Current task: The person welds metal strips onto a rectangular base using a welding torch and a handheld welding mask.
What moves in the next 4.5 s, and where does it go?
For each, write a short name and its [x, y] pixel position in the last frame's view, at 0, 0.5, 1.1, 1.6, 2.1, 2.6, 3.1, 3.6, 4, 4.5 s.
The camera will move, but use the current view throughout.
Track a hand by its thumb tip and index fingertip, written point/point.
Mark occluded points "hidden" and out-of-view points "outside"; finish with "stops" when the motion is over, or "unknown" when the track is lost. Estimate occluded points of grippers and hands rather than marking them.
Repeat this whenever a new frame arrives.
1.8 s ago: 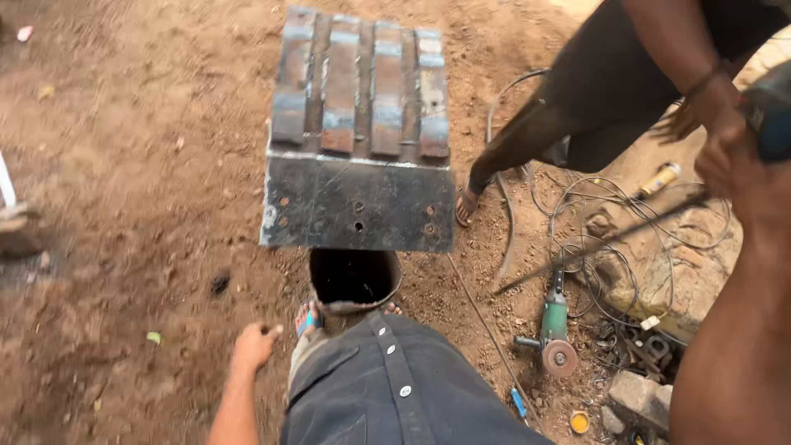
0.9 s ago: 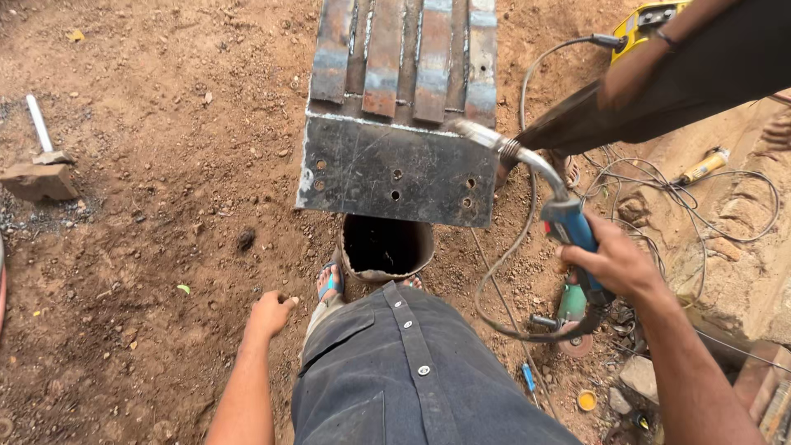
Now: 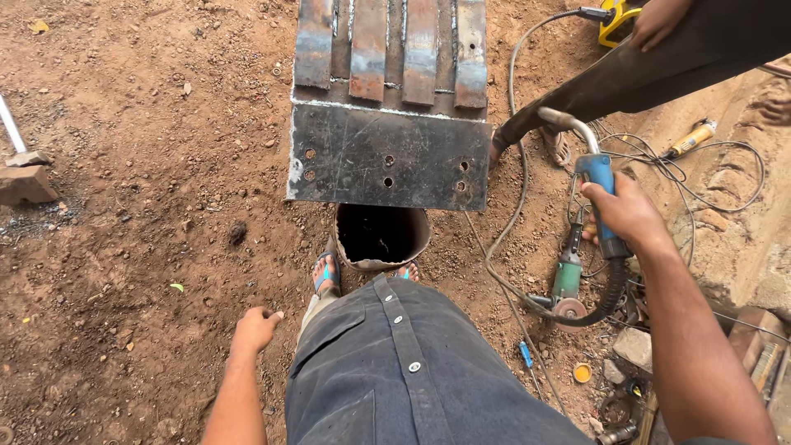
welding torch with blue handle: [595, 167] [548, 166] [496, 191] [402, 158] [401, 175] [402, 209] [427, 249] [450, 254] [462, 257] [451, 255]
left hand: [281, 315]/[272, 316] [286, 295]/[277, 294] [288, 293]/[275, 294] [272, 342]/[259, 345] [264, 334]/[256, 339] [269, 303]/[263, 309] [287, 173]/[323, 175] [362, 179]/[377, 172] [379, 196]/[394, 186] [325, 171]/[341, 168]
right hand: [582, 183]/[587, 183] [536, 188]/[540, 192] [497, 211]/[495, 210] [402, 183]/[418, 185] [406, 197]/[417, 191] [404, 246]/[399, 220] [428, 289]/[418, 259] [451, 293]/[437, 257] [464, 298]/[449, 266] [450, 297]/[439, 260]

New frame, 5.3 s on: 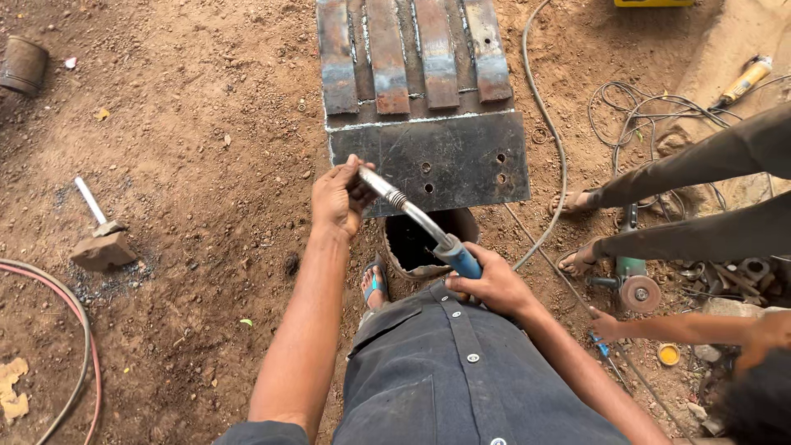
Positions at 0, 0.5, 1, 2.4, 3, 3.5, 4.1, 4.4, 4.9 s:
welding torch with blue handle: [449, 248] [445, 250] [433, 240] [448, 268] [484, 303] [494, 307] [497, 304] [495, 301] [502, 297]
left hand: [352, 157]/[358, 161] [332, 166]/[347, 174] [294, 227]/[314, 231] [337, 314]/[326, 316] [360, 331]/[349, 333] [371, 334]/[360, 338] [371, 338]/[359, 342] [374, 340]/[361, 342] [377, 337]/[366, 340]
right hand: [448, 283]/[447, 259] [446, 286]/[442, 256] [434, 281]/[434, 249] [447, 302]/[446, 270] [491, 338]/[485, 304] [501, 342]/[493, 308] [504, 339]/[498, 312] [502, 336]/[497, 309] [507, 333]/[497, 304]

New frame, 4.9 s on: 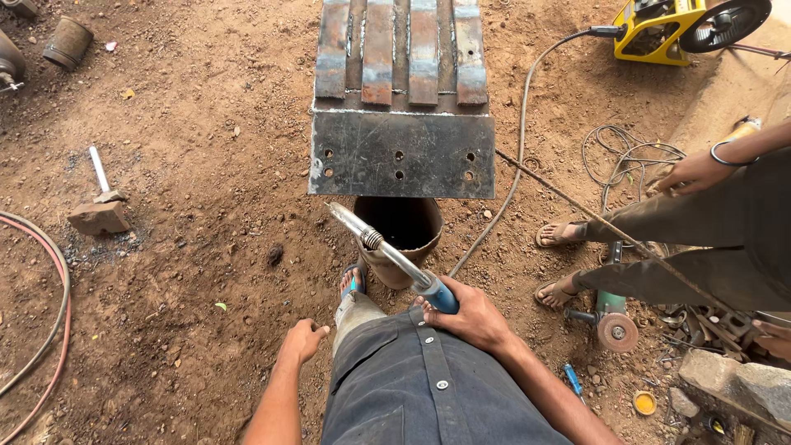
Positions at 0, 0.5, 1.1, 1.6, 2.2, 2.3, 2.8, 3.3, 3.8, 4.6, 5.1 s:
welding torch with blue handle: [428, 283] [418, 277] [378, 253] [355, 250] [366, 251] [371, 253] [384, 259] [390, 259] [400, 258] stops
left hand: [327, 328]/[316, 330] [323, 319]/[315, 321] [299, 291]/[290, 292] [286, 283]/[280, 285] [294, 294]/[285, 294] [296, 297]/[287, 297] [306, 297]/[299, 296] [306, 305]/[297, 306] [312, 304]/[303, 303] stops
right hand: [425, 317]/[424, 291] [412, 310]/[416, 287] [364, 285]/[376, 260] [343, 279]/[359, 254] [356, 283]/[370, 257] [360, 284]/[375, 258] [377, 291]/[386, 262] [386, 291]/[392, 263] [394, 290]/[402, 261] stops

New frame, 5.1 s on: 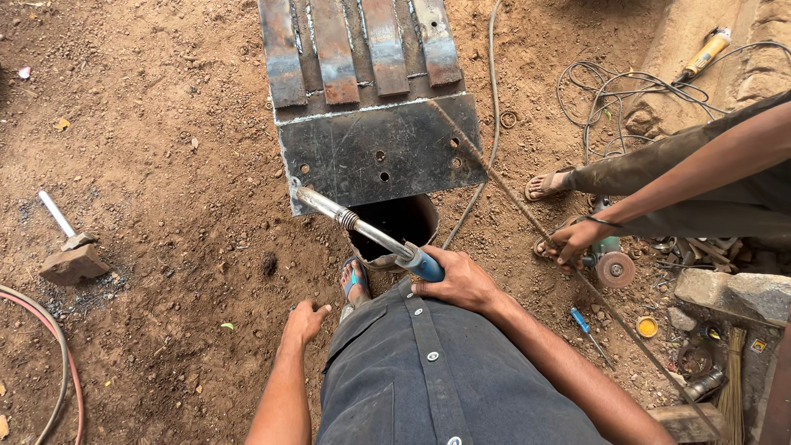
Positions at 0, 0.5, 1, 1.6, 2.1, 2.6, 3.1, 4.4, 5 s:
welding torch with blue handle: [410, 257] [412, 252] [429, 241] [429, 250] [436, 250] [450, 251] [455, 247] [415, 246] [407, 240]
left hand: [328, 308]/[320, 308] [328, 301]/[320, 303] [314, 185]/[330, 185] [320, 181]/[347, 182] [327, 190]/[352, 189] [318, 238]/[331, 244] [340, 341]/[342, 337] [330, 307]/[325, 306] [328, 298]/[322, 298]
right hand: [411, 293]/[412, 258] [412, 290]/[412, 258] [424, 278]/[424, 245] [427, 284]/[429, 259] [436, 285]/[437, 265] [450, 282]/[448, 260] [457, 281]/[454, 256] [414, 278]/[416, 255] [407, 270]/[409, 248]

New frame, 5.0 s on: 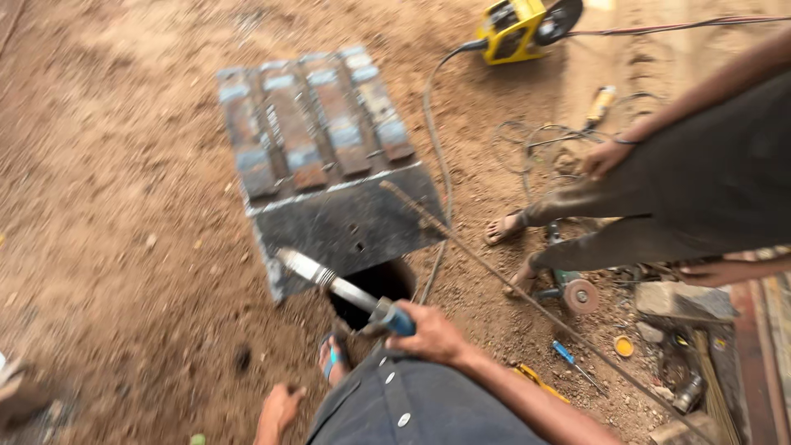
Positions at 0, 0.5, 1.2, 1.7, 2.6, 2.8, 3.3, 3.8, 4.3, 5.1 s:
welding torch with blue handle: [383, 311] [380, 316] [390, 312] [400, 307] [419, 286] [446, 277] [464, 285] stops
left hand: [308, 384]/[301, 385] [361, 342]/[353, 344] [330, 372]/[321, 373] [317, 360]/[310, 361] [400, 295]/[394, 290] [377, 280]/[365, 267] [359, 250]/[345, 230] [363, 239]/[344, 224] [362, 241]/[346, 228] [373, 248]/[353, 234]
right hand: [388, 342]/[386, 319] [391, 348]/[385, 320] [399, 346]/[395, 314] [403, 338]/[398, 310] [421, 318]/[423, 298] [436, 305]/[438, 286] [455, 313]/[461, 291] stops

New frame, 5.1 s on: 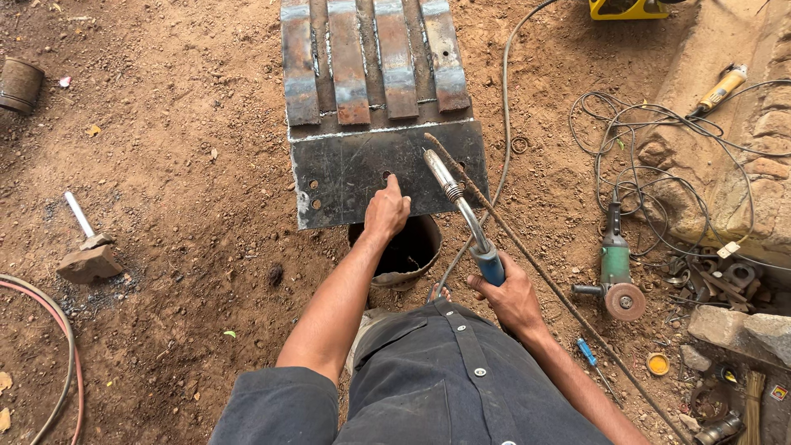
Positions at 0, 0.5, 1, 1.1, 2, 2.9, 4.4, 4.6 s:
left hand: [407, 198]/[391, 181] [412, 193]/[392, 175] [382, 179]/[380, 178] [381, 176]/[379, 176] [380, 172]/[379, 176] [387, 173]/[376, 179] [355, 200]/[347, 204] [380, 180]/[379, 178]

